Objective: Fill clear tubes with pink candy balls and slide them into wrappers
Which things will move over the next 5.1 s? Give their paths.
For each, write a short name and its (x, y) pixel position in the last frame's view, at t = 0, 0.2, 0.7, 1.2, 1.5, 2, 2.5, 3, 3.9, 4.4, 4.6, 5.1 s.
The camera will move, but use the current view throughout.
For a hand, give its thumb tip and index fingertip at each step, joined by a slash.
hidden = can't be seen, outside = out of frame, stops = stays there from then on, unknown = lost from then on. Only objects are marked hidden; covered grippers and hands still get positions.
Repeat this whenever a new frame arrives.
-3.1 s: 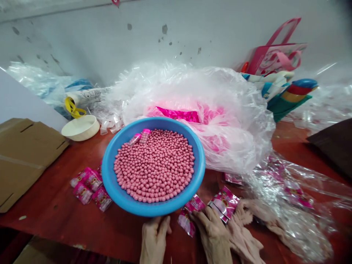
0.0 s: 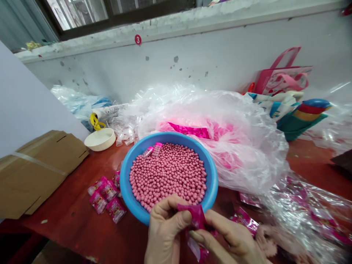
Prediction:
pink printed wrapper: (191, 216) (178, 202) (159, 180) (154, 179) (153, 179) (151, 177) (151, 178) (155, 178) (161, 172) (163, 174) (154, 173) (158, 172)
clear candy tube with pink cap: (157, 150) (157, 150) (157, 150) (155, 149) (162, 148) (174, 197) (164, 200) (164, 204) (166, 199) (170, 198) (167, 193) (169, 192)
left hand: (191, 211)/(184, 207) (172, 194)/(170, 190) (156, 173)/(153, 172) (149, 171)/(147, 168) (147, 171)/(145, 170) (145, 172)/(144, 167) (145, 169)/(146, 173) (150, 171)/(150, 173) (164, 178)/(168, 183) (172, 183)/(173, 183) (162, 177)/(166, 176) (165, 179)/(168, 179)
right hand: (188, 224)/(187, 226) (183, 208)/(182, 208) (167, 170)/(172, 182) (155, 146)/(158, 144) (162, 146)/(164, 144) (174, 185)/(176, 191) (164, 192)/(164, 192) (165, 196)/(160, 192) (167, 194)/(168, 190) (175, 197)/(173, 187) (171, 195)/(171, 185) (172, 203)/(168, 190)

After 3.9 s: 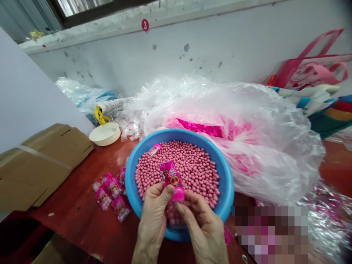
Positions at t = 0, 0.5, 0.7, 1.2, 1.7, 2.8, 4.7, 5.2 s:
pink printed wrapper: (171, 175) (173, 176) (163, 174) (167, 173) (164, 177) (173, 171) (118, 186) (116, 185)
clear candy tube with pink cap: (176, 206) (181, 205) (178, 199) (179, 196) (177, 199) (179, 195) (120, 196) (119, 192)
left hand: (175, 183)/(178, 188) (184, 189)/(184, 188) (173, 181)/(176, 179) (176, 184)/(179, 183) (178, 185)/(180, 181) (175, 180)/(181, 181) (120, 191)/(119, 191) (121, 207)/(116, 204)
right hand: (178, 201)/(178, 194) (186, 203)/(183, 191) (182, 202)/(181, 189) (182, 209)/(178, 194) (181, 211)/(175, 191) (183, 199)/(177, 197) unknown

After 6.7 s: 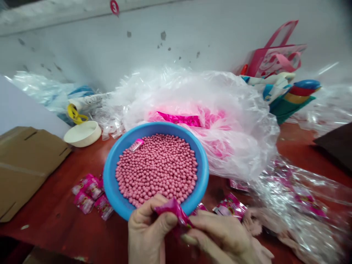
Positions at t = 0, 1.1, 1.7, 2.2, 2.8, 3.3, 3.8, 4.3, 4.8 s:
pink printed wrapper: (174, 213) (123, 171) (147, 170) (151, 164) (152, 168) (151, 168) (156, 165) stops
clear candy tube with pink cap: (136, 145) (153, 164) (161, 189) (167, 187) (163, 189) (164, 188) (166, 184) (163, 186) (163, 188)
left hand: (171, 210)/(164, 207) (117, 163)/(113, 160) (142, 160)/(143, 163) (159, 167)/(156, 162) (157, 169)/(158, 164) (158, 171)/(165, 165) (164, 176)/(168, 168) (159, 174)/(167, 167) (149, 173)/(164, 166)
right hand: (176, 220)/(172, 229) (146, 173)/(149, 170) (157, 200)/(153, 190) (166, 196)/(162, 178) (167, 196)/(164, 170) (165, 195)/(157, 177) (169, 192)/(160, 183) (165, 195)/(155, 186) (165, 186)/(157, 188)

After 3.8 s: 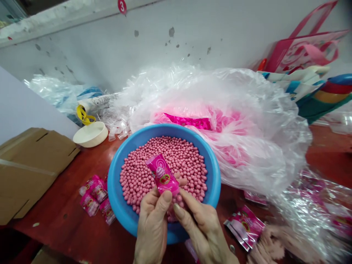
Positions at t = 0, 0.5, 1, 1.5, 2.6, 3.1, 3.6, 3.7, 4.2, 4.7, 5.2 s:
pink printed wrapper: (162, 174) (159, 175) (161, 174) (159, 174) (156, 178) (148, 182) (150, 190) (151, 185) (156, 174) (151, 179) (149, 185)
clear candy tube with pink cap: (174, 197) (169, 198) (170, 199) (165, 194) (162, 197) (156, 195) (163, 202) (165, 200) (159, 193) (155, 199) (158, 201)
left hand: (171, 188)/(176, 178) (166, 185)/(174, 177) (154, 184)/(172, 175) (156, 184)/(172, 178) (156, 188)/(170, 181) unknown
right hand: (177, 207)/(166, 195) (173, 210)/(162, 198) (172, 200)/(163, 200) (169, 202)/(162, 192) (171, 202)/(164, 210) (167, 206)/(159, 201) (172, 215)/(158, 196) (175, 212)/(159, 199) (167, 202)/(160, 201) unknown

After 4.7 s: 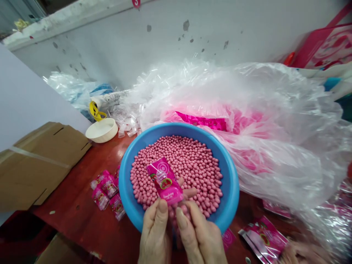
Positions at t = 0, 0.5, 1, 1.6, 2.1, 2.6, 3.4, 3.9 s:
pink printed wrapper: (164, 180) (162, 187) (158, 196) (158, 199) (154, 190) (159, 191) (158, 177) (159, 172)
clear candy tube with pink cap: (176, 208) (179, 210) (178, 216) (180, 216) (179, 209) (182, 207) (172, 201) (172, 199)
left hand: (165, 197)/(181, 193) (165, 194)/(168, 195) (147, 178)/(153, 178) (144, 179)/(148, 178) (164, 191)/(162, 181) (182, 200)/(178, 191) (167, 183)/(174, 181) (163, 185)/(170, 181)

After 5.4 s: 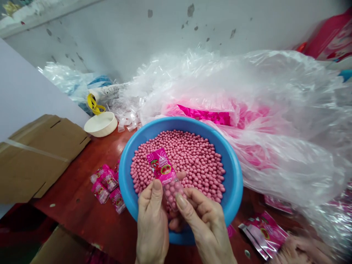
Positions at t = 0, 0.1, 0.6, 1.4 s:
pink printed wrapper: (161, 166) (162, 166) (161, 168) (178, 161)
clear candy tube with pink cap: (173, 193) (174, 192) (173, 194) (176, 185)
left hand: (165, 177)/(176, 173) (167, 178)/(176, 175) (157, 174)/(176, 171) (176, 183)/(180, 176)
right hand: (177, 194)/(170, 202) (176, 195)/(171, 201) (177, 195)/(172, 209) (187, 185)/(188, 196)

